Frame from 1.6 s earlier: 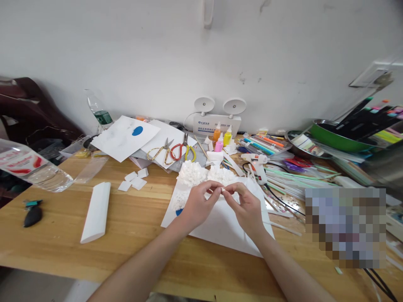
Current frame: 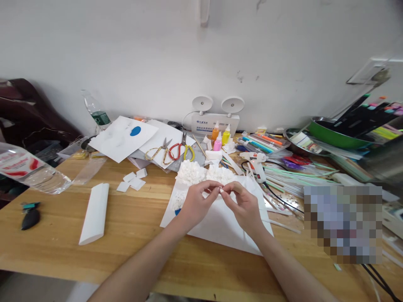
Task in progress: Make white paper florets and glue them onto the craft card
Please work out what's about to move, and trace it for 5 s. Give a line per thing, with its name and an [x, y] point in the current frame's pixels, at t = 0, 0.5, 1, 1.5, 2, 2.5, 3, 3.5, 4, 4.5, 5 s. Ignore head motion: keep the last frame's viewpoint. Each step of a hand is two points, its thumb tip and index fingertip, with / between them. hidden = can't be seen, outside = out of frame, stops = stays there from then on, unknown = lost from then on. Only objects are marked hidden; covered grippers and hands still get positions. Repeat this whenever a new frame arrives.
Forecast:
left hand: [219, 188]/[225, 189] [219, 188]/[223, 188] [220, 188]/[221, 188] [223, 190]/[226, 189] [224, 190]/[227, 190] [224, 191]/[228, 190] [227, 191]/[229, 190] [225, 190]/[227, 187] [226, 191]/[225, 192] [223, 191]/[225, 190] [222, 191]/[224, 189]

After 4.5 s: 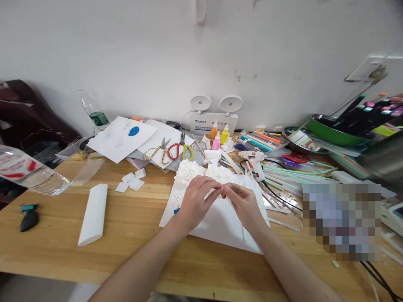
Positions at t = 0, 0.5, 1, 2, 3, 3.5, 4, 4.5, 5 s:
small white paper floret: [222, 189] [222, 189] [221, 187] [222, 187] [214, 184] [206, 174] [207, 175] [210, 177] [212, 178]
white hot glue gun: [252, 156] [252, 156] [252, 156] [252, 156] [252, 154] [281, 161] [264, 182] [259, 188] [256, 189]
left hand: [221, 191]/[223, 189] [220, 190]/[222, 188] [219, 190]/[222, 189] [222, 190]/[222, 190] [214, 185]/[214, 187] [205, 177]/[206, 177] [207, 178]/[207, 180] [211, 179]/[211, 181] [211, 180]/[212, 180]
right hand: [224, 188]/[222, 193] [226, 187]/[221, 190] [224, 191]/[220, 188] [225, 190]/[225, 190] [252, 162]/[257, 165] [265, 172]/[260, 172] [248, 192]/[245, 198] [246, 200]/[247, 208] [245, 203]/[246, 210]

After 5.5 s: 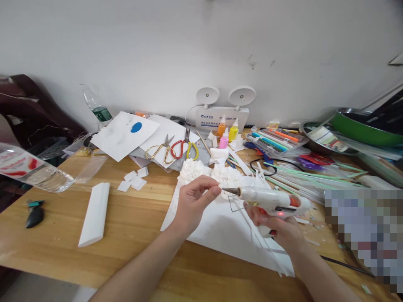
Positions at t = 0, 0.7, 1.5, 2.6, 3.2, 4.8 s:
small white paper floret: [220, 186] [222, 187] [220, 186] [220, 186] [211, 180] hidden
white hot glue gun: [270, 199] [273, 197] [271, 197] [271, 192] [274, 156] [270, 159]
left hand: [219, 188]/[220, 189] [221, 190]/[221, 191] [218, 188]/[219, 188] [218, 189]/[219, 188] [210, 182]/[210, 183] [199, 209]/[198, 213]
right hand: [259, 216]/[260, 223] [260, 214]/[262, 222] [259, 216]/[262, 223] [256, 207]/[257, 215] [266, 162]/[266, 163] [283, 167]/[292, 161]

